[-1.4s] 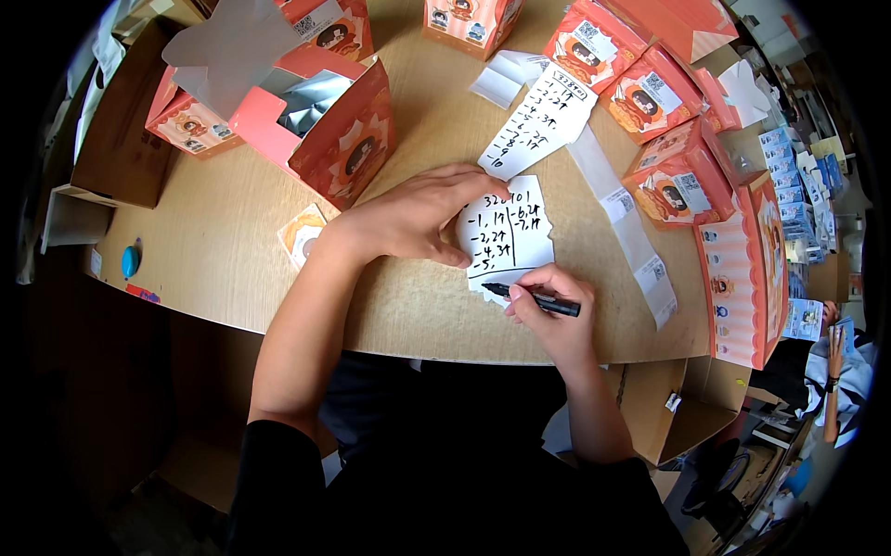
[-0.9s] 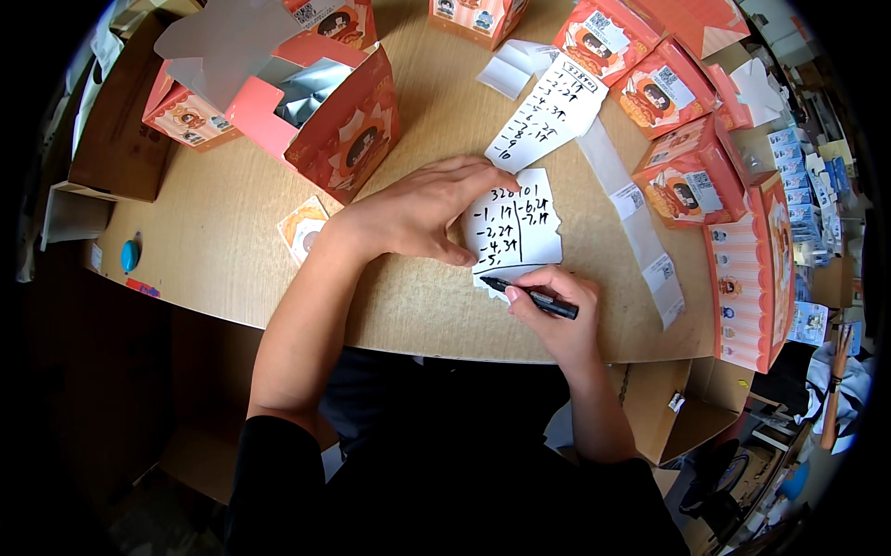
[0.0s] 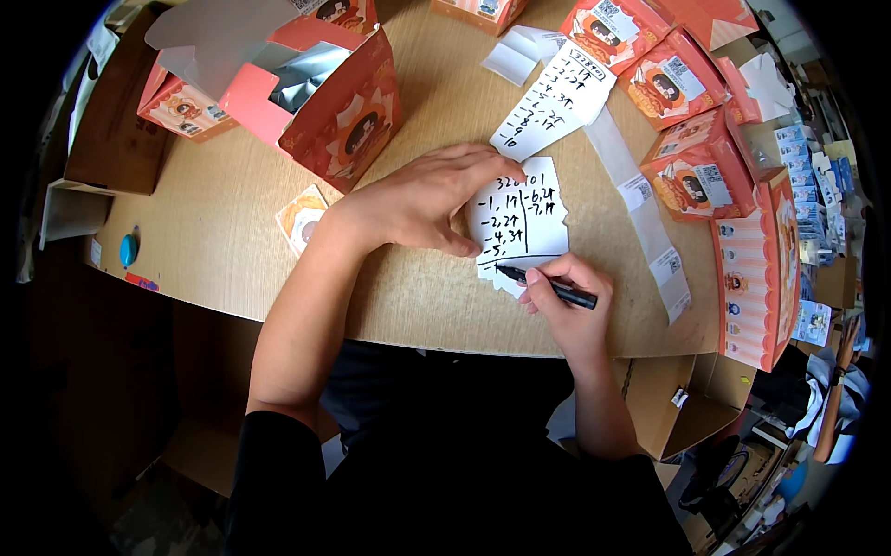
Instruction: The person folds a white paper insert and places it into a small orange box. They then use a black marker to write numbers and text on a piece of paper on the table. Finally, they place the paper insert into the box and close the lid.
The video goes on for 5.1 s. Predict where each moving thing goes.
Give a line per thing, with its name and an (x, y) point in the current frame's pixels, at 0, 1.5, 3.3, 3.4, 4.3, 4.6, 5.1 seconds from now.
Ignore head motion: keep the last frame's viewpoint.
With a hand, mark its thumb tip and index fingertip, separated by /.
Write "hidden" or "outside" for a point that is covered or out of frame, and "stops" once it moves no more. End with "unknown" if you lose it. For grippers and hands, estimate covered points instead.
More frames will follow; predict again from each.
black marker: (550, 286) (565, 285) (576, 269) (580, 269) (686, 300) (703, 274) (735, 206)
black marker cap: hidden hidden hidden hidden hidden (639, 226) (527, 141)
white label backing strip: (636, 196) (636, 196) (636, 196) (636, 196) (625, 193) (643, 208) (595, 156)
long tapered paper list: (555, 103) (555, 103) (555, 103) (555, 103) (555, 103) (555, 103) (586, 110)
left hand: (468, 243)/(522, 178) (471, 244)/(521, 179) (480, 151)/(487, 141) (477, 149)/(485, 139) (513, 191)/(506, 166) (634, 272)/(672, 223) (571, 171)/(567, 143)
right hand: (526, 273)/(535, 283) (545, 265)/(554, 284) (567, 251)/(556, 254) (569, 252)/(558, 251) (654, 308)/(679, 299) (661, 298)/(690, 279) (676, 196)/(719, 179)

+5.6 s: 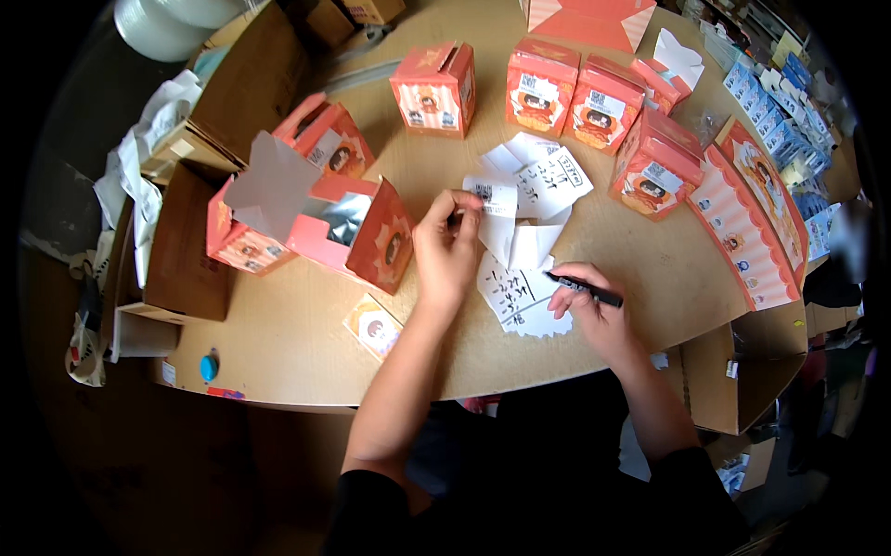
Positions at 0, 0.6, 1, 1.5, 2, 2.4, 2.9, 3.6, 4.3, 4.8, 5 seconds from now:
black marker: (585, 288) (567, 305) (558, 309) (561, 310) (563, 311) (562, 314) (565, 316) (570, 306) (572, 310) (586, 302) (581, 304)
black marker cap: (457, 213) (480, 207) (478, 208) (488, 216) stops
white label backing strip: (518, 227) (540, 238) stops
left hand: (476, 206)/(479, 205) (497, 224)/(514, 215) (505, 228)/(514, 214) (521, 280)/(521, 221) stops
right hand: (566, 281)/(556, 274) (542, 301)/(544, 301) (534, 308)/(544, 311) (537, 307)/(548, 310) (539, 308)/(550, 313) (539, 309)/(551, 315) (541, 311)/(553, 317) (545, 301)/(554, 311) (549, 303)/(561, 313) (561, 294)/(570, 304) (557, 297)/(566, 307)

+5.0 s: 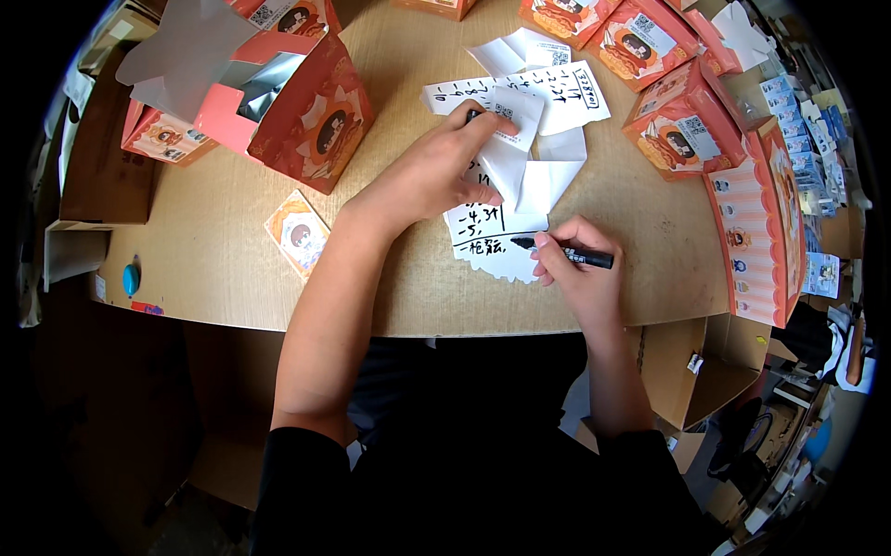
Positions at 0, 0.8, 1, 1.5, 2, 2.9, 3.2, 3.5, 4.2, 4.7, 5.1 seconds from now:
black marker: (564, 252) (572, 252) (578, 254) (587, 263) (527, 296) (546, 291) (591, 289) (587, 273) (611, 256) (657, 297) (616, 367)
black marker cap: (472, 115) (471, 115) (472, 115) (473, 114) (474, 113) (474, 112) (474, 113) (469, 111) (387, 73) (475, 219) (497, 335)
white label backing strip: (529, 165) (531, 163) (532, 164) (531, 162) (534, 162) (532, 163) (533, 163) (532, 159) (508, 134) (550, 147) (550, 147)
left hand: (497, 198)/(515, 134) (496, 201)/(515, 135) (494, 202)/(515, 134) (496, 198)/(514, 133) (497, 196)/(513, 131) (496, 196)/(513, 131) (499, 198)/(514, 132) (506, 195)/(512, 128) (434, 83)/(447, 64) (496, 218)/(488, 200) (513, 348)/(513, 314)
right hand: (537, 235)/(544, 250) (548, 233)/(560, 254) (554, 234)/(564, 257) (563, 237)/(567, 255) (504, 277)/(513, 270) (527, 273)/(534, 269) (583, 265)/(578, 272) (569, 248)/(567, 264) (600, 237)/(596, 231) (657, 273)/(637, 271) (598, 320)/(586, 333)

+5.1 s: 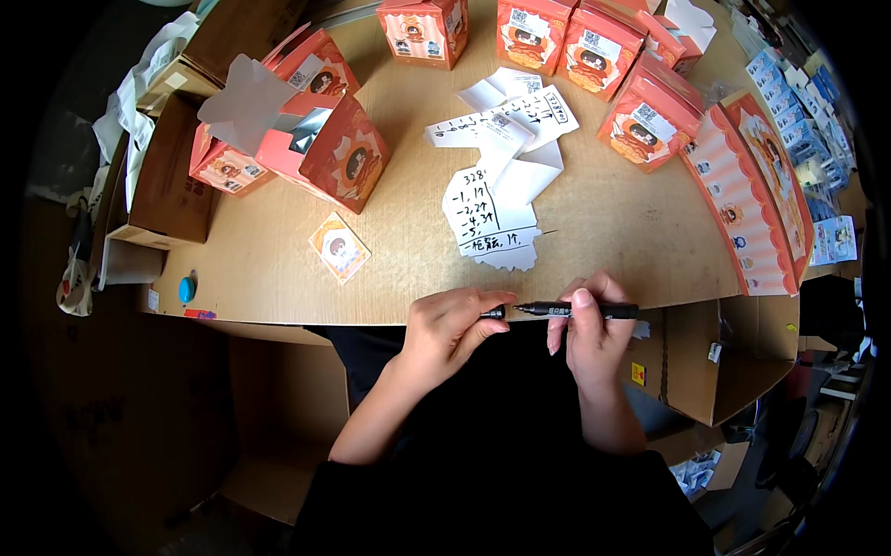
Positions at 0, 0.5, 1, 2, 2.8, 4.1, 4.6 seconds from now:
black marker: (576, 309) (561, 358) (660, 229) (674, 219) stops
black marker cap: (493, 313) (514, 357) hidden hidden hidden hidden hidden
white label backing strip: (518, 160) (518, 160) (518, 160) (523, 218) (533, 239) (461, 68) (488, 123)
small QR code sticker: hidden hidden hidden hidden (550, 214) (611, 230) (569, 250)
left hand: (507, 322)/(506, 295) (520, 367)/(506, 361) (499, 333)/(499, 316) (495, 275)/(495, 207) (503, 287)/(505, 219) (442, 50)/(385, 32) (360, 185)/(339, 160)
right hand: (574, 287)/(570, 304) (535, 344)/(551, 354) (687, 204)/(673, 212) (556, 248)/(553, 209) (564, 219)/(559, 208) (608, 258)/(621, 239) (570, 256)/(579, 250)

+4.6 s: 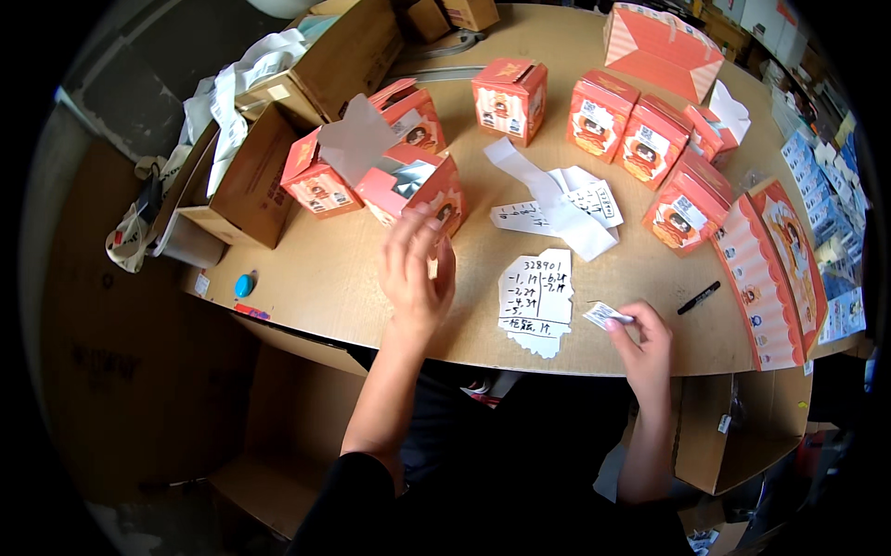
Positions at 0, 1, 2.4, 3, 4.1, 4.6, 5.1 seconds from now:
small QR code sticker: (607, 317) (435, 219) (414, 242) (426, 251) (425, 252) (425, 251) (433, 233)
open orange box with foil bag: (414, 192) (410, 195) (413, 216) (422, 224) (421, 226) (422, 226) (425, 207)
small illustrated card: (409, 284) (409, 284) (407, 304) (380, 157) hidden hidden hidden
left hand: (446, 234)/(439, 210) (413, 210)/(408, 197) (401, 223)/(371, 195) (407, 227)/(384, 202) (395, 234)/(375, 205) (398, 234)/(384, 204) (398, 223)/(398, 201)
right hand: (607, 322)/(615, 317) (433, 224)/(448, 204) (421, 313)/(427, 280) (408, 163)/(407, 145) (400, 177)/(397, 163) (403, 193)/(408, 179) (735, 169)/(752, 155)

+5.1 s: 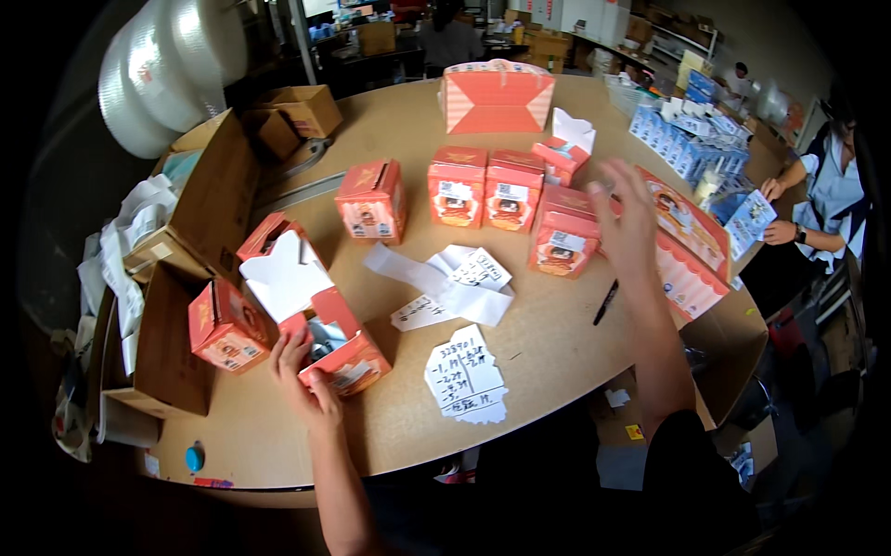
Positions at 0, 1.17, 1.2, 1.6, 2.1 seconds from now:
right hand: (596, 186)/(607, 165) (561, 239)/(580, 181) (560, 241)/(578, 184) (534, 155)/(559, 120) (487, 204)/(507, 165)

